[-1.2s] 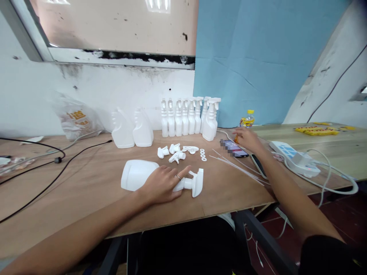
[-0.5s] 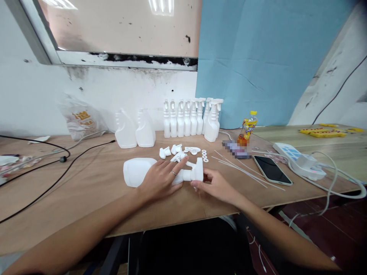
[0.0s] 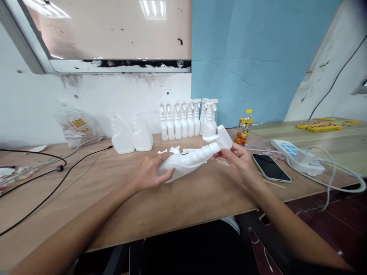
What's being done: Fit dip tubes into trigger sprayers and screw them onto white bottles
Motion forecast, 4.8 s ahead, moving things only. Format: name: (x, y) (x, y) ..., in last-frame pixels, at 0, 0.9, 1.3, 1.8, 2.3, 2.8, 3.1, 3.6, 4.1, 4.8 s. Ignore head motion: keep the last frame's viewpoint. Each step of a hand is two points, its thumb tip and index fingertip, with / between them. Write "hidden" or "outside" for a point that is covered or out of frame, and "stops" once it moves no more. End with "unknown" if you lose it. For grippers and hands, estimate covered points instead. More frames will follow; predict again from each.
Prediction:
white spray bottle with trigger: (192, 158) (203, 124) stops
white trigger sprayer head: (177, 160) (177, 160) (177, 160) (184, 165) (187, 177) (189, 181) (192, 180) (191, 180) (192, 180) (193, 184)
small white gasket ring: (205, 162) (205, 162) (205, 162) (204, 169) (207, 178) (194, 174) hidden hidden hidden hidden
left hand: (173, 168)/(174, 154) (205, 129)/(199, 128) (200, 143)/(197, 139) (186, 181)/(191, 176) (189, 185)/(193, 175) (192, 182)/(189, 175) (192, 181)/(191, 176) (192, 186)/(193, 179) (190, 186)/(193, 176) (198, 190)/(197, 182)
right hand: (223, 148)/(218, 145) (213, 169)/(212, 169) (208, 172)/(204, 163) (208, 175)/(199, 170) (207, 179)/(202, 179) (202, 183)/(191, 175) (201, 185)/(194, 175) (200, 185)/(190, 178) (233, 166)/(235, 167) (226, 152)/(225, 140)

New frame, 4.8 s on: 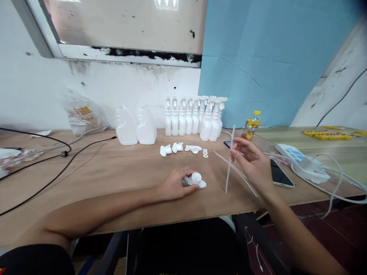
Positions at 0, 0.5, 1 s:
right hand: (232, 151)/(232, 139) (224, 160)/(225, 155) (208, 170)/(207, 169)

